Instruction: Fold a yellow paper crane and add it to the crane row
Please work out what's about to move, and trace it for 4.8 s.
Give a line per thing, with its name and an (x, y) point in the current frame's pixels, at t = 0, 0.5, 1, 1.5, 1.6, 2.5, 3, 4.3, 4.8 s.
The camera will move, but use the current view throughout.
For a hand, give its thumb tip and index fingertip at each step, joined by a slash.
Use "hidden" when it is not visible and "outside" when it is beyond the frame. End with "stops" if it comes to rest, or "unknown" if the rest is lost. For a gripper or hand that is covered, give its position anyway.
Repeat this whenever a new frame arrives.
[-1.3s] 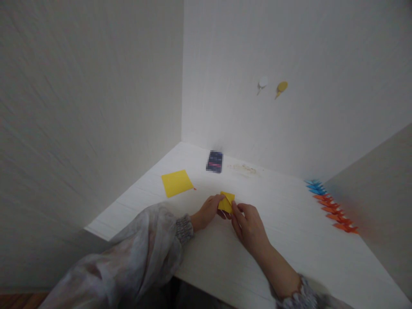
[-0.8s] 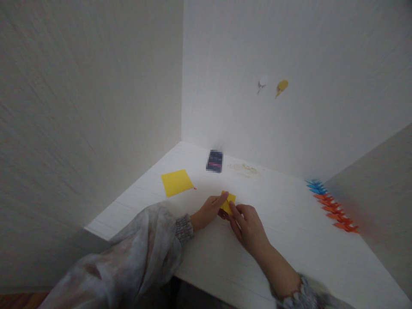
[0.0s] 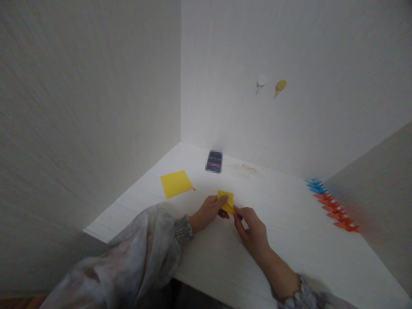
partly folded yellow origami paper: (227, 202) (228, 202) (232, 205) (232, 211) (232, 211) (231, 212) stops
left hand: (228, 195)/(232, 208) (230, 196)/(235, 207) (235, 208)/(234, 207) stops
right hand: (237, 218)/(233, 208) (238, 215)/(236, 207) (242, 213)/(236, 210) (242, 214)/(237, 210) (242, 214)/(236, 210) (248, 211)/(240, 207) (245, 216)/(242, 209) (241, 211)/(238, 213) (244, 210)/(239, 209)

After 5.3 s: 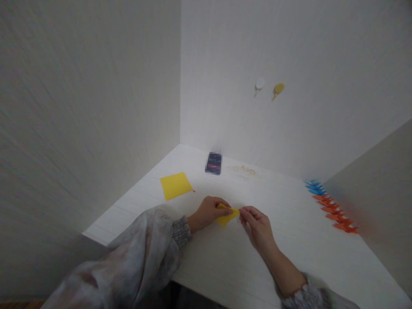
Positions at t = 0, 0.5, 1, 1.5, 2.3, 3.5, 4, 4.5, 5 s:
left hand: (233, 212)/(230, 209) (232, 210)/(230, 209) (233, 210)/(230, 208) (234, 211)/(231, 210) (233, 211)/(231, 211) (234, 215)/(231, 206) (234, 214)/(231, 202) stops
right hand: (243, 209)/(240, 213) (250, 206)/(248, 211) (239, 210)/(238, 214) (236, 210)/(234, 212) (239, 211)/(237, 219) (235, 211)/(234, 215) (238, 211)/(236, 214) stops

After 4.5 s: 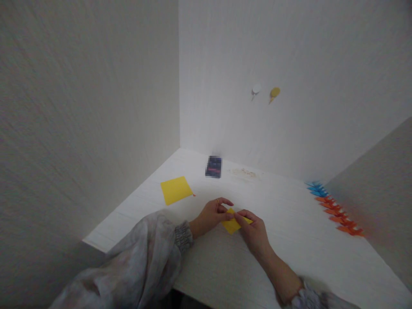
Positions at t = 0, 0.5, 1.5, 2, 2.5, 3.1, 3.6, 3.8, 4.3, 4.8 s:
right hand: (236, 215)/(235, 219) (240, 214)/(238, 217) (243, 215)/(242, 216) (242, 215)/(240, 216) (243, 214)/(241, 216) (242, 214)/(240, 215) (239, 217)/(238, 211) (240, 216)/(240, 212) (234, 219)/(235, 220) (235, 219)/(235, 223)

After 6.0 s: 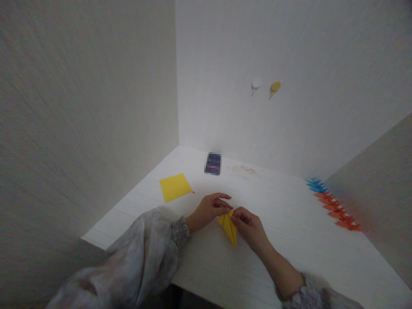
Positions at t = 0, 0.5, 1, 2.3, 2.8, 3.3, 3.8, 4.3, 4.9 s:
left hand: (231, 210)/(231, 199) (232, 211)/(231, 198) (232, 212)/(229, 198) (232, 214)/(231, 201) (232, 213)/(230, 201) (232, 213)/(230, 201) (230, 208)/(227, 198) (228, 201)/(227, 194) (229, 208)/(226, 196)
right hand: (232, 217)/(234, 220) (231, 217)/(234, 221) (232, 217)/(234, 220) (231, 217)/(232, 220) (233, 216)/(234, 219) (232, 216)/(234, 219) (230, 216)/(232, 214) (231, 216)/(234, 208) (236, 228)/(228, 218)

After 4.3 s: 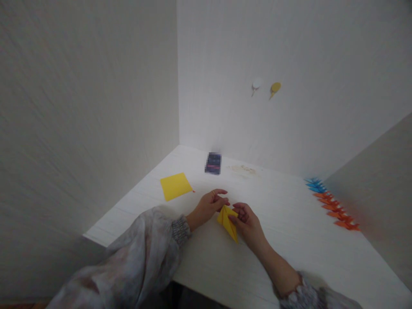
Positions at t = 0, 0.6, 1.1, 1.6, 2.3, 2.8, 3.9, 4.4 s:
partly folded yellow origami paper: (228, 221) (227, 221) (227, 221) (231, 213) (234, 212) (235, 213) (234, 212) (228, 217)
left hand: (228, 201)/(227, 194) (229, 208)/(226, 195) (230, 209)/(227, 199) (232, 210)/(231, 201) (232, 213)/(229, 198) (233, 219)/(231, 202) (233, 216)/(232, 210) (223, 217)/(227, 221)
right hand: (230, 216)/(234, 207) (235, 227)/(228, 217) (230, 231)/(225, 223) (232, 218)/(230, 222) (242, 211)/(232, 217) (235, 217)/(241, 201) (239, 215)/(236, 215) (232, 220)/(228, 224)

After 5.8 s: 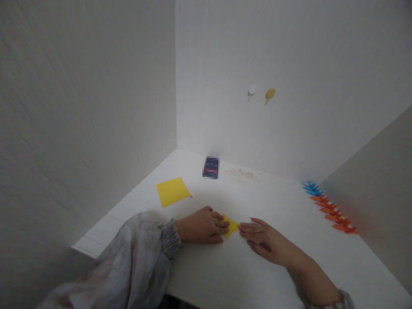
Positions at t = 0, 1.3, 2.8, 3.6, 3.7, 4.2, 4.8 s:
left hand: (223, 242)/(232, 234) (225, 240)/(231, 230) (232, 224)/(230, 225) (231, 227)/(230, 228) (231, 228)/(230, 227) (234, 235)/(237, 228) (233, 238)/(235, 230)
right hand: (251, 245)/(239, 237) (243, 230)/(238, 230) (242, 224)/(241, 224) (245, 225)/(240, 227) (244, 227)/(241, 230) (251, 226)/(245, 226) (251, 233)/(240, 233)

